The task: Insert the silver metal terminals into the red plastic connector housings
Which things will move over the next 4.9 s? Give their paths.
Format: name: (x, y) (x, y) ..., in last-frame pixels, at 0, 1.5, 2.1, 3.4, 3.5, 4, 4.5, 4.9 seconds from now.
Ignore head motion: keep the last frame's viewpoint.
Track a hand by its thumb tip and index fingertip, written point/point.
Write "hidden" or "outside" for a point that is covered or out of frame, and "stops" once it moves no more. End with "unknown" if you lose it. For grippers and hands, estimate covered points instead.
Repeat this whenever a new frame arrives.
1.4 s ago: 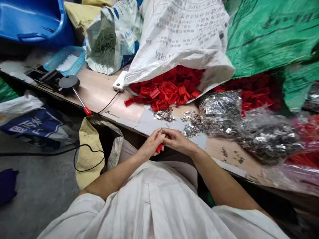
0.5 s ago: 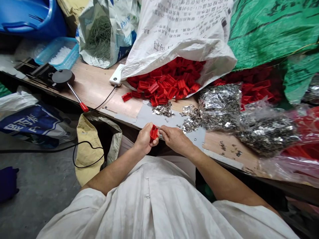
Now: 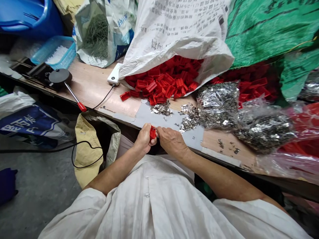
thin metal pick tool: (157, 129) (199, 129) (177, 122) (180, 116) (177, 116) (181, 114) (181, 115) (185, 114)
right hand: (161, 133)/(160, 134) (194, 129)/(192, 130) (175, 123)/(174, 123) (177, 117)/(175, 118) (175, 118)/(174, 118) (177, 116)/(177, 118) (178, 117)/(177, 117) (183, 117)/(181, 116)

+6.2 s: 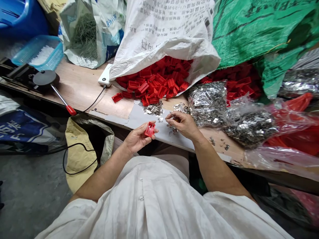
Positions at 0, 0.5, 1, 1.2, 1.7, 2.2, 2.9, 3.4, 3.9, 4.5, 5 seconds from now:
red plastic connector housing: (150, 129) (153, 127) (154, 127) (154, 127) (153, 128) (153, 127) (152, 128) (150, 128) (111, 124) hidden hidden
thin metal pick tool: (173, 117) (164, 120) (163, 122) (161, 124) hidden hidden hidden hidden hidden hidden hidden
left hand: (149, 126)/(154, 123) (155, 129)/(155, 128) (156, 129)/(154, 127) (156, 130)/(156, 126) (153, 133)/(156, 128) (152, 132)/(155, 129) (153, 131)/(154, 126) (149, 131)/(158, 128) (114, 129)/(120, 120) (115, 111)/(110, 99) (119, 103)/(115, 97)
right hand: (167, 120)/(166, 120) (160, 124)/(158, 124) (159, 124)/(157, 125) (159, 125)/(157, 126) (161, 127)/(158, 130) (159, 128)/(159, 131) (160, 130)/(160, 133) (171, 118)/(168, 123) (163, 118)/(161, 117) (163, 118)/(161, 118) (164, 116)/(163, 115)

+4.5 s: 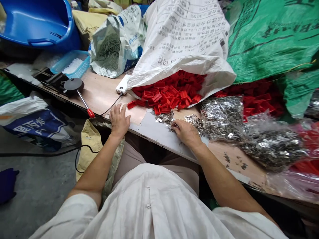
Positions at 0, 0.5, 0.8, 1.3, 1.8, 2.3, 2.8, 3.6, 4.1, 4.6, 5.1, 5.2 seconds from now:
red plastic connector housing: (132, 105) (132, 106) (145, 123) (159, 136) (162, 142) (161, 141) (161, 147) (158, 141) (160, 143) (160, 145) (161, 137) (161, 136)
thin metal pick tool: hidden hidden hidden (178, 132) (174, 133) (174, 134) (170, 135) (167, 138) (164, 139) hidden hidden hidden
left hand: (129, 116)/(126, 105) (134, 109)/(131, 103) (141, 119)/(142, 120) (158, 125)/(162, 132) (164, 131)/(164, 138) (165, 132)/(165, 137) (166, 137)/(169, 138) (160, 132)/(164, 137) (160, 133)/(162, 139) (160, 133)/(162, 139) (165, 140)/(164, 133) (164, 140)/(165, 134)
right hand: (175, 127)/(172, 127) (176, 125)/(175, 124) (180, 124)/(177, 123) (171, 132)/(171, 133) (166, 135)/(167, 136) (166, 136)/(165, 137) (165, 143)/(163, 143) (169, 138)/(168, 145) (166, 142)/(166, 148) (166, 144)/(166, 148) (173, 131)/(170, 129) (172, 130)/(171, 130)

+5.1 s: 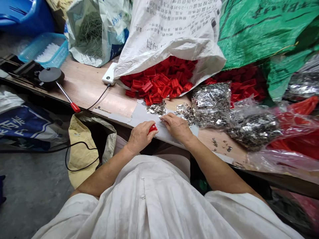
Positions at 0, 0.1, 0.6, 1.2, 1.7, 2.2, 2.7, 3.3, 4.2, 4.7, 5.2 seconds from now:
red plastic connector housing: (153, 129) (153, 128) (153, 127) (154, 126) (154, 126) (157, 128) (156, 128) (158, 128) (158, 128) (156, 127) (128, 124)
left hand: (157, 131)/(155, 125) (155, 131)/(157, 125) (150, 128)/(157, 126) (148, 126)/(159, 126) (155, 129)/(159, 125) (154, 130)/(161, 128) (154, 130)/(161, 128) (158, 130)/(160, 126) (158, 130)/(160, 126) (153, 130)/(163, 128) (132, 127)/(137, 118)
right hand: (164, 122)/(162, 120) (163, 121)/(162, 121) (162, 126)/(160, 126) (161, 126)/(156, 127) (161, 127)/(156, 126) (164, 128)/(163, 131) (163, 128)/(163, 131) (165, 129)/(164, 132) (165, 128)/(165, 131) (181, 117)/(177, 118) (170, 111)/(168, 110)

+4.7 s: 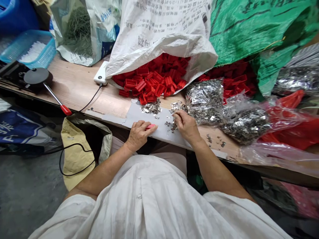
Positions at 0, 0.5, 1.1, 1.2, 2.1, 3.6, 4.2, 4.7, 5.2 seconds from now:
red plastic connector housing: (151, 127) (122, 125) hidden hidden hidden hidden hidden hidden hidden
red plastic connector housing: (143, 100) (143, 100) (140, 100) (137, 112) (140, 130) (143, 130) (147, 132) (147, 131) (147, 134)
thin metal pick tool: hidden hidden hidden hidden hidden hidden (170, 117) (163, 123) (161, 124)
left hand: (148, 131)/(158, 127) (126, 128)/(131, 119) (120, 131)/(115, 120) (129, 127)/(124, 115) (145, 134)/(140, 122) (145, 132)/(144, 123) (145, 130)/(149, 125) (149, 134)/(147, 122) (149, 137)/(151, 129)
right hand: (175, 116)/(172, 117) (165, 110)/(162, 110) (144, 105)/(143, 104) (144, 116)/(142, 116) (160, 118)/(159, 118) (172, 116)/(171, 116) (163, 119)/(162, 118) (156, 127)/(154, 123) (153, 129)/(154, 129)

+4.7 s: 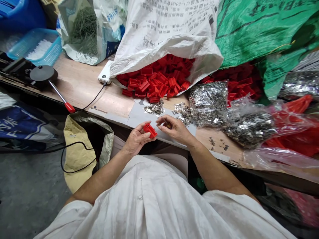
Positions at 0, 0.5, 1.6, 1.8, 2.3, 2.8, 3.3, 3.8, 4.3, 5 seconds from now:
red plastic connector housing: (150, 130) (150, 133) (149, 133) (150, 134) (153, 135) (150, 146) (146, 136) (147, 137) (148, 136) (151, 128)
thin metal pick tool: (166, 123) (164, 124) (164, 124) (164, 125) (162, 125) (157, 128) (153, 131) (152, 132) hidden hidden
left hand: (151, 134)/(150, 122) (151, 137)/(153, 129) (151, 136)/(152, 128) (151, 136)/(151, 129) (146, 134)/(148, 128) (157, 135)/(158, 132) (146, 125)/(152, 131) (147, 127)/(149, 134) (148, 125)/(148, 133) (156, 131)/(153, 125)
right hand: (159, 127)/(157, 123) (156, 129)/(157, 129) (155, 129)/(156, 130) (154, 129)/(157, 130) (156, 133)/(155, 131) (150, 137)/(150, 139) (155, 133)/(154, 137) (154, 135)/(154, 137) (155, 135)/(156, 138) (164, 119)/(163, 117)

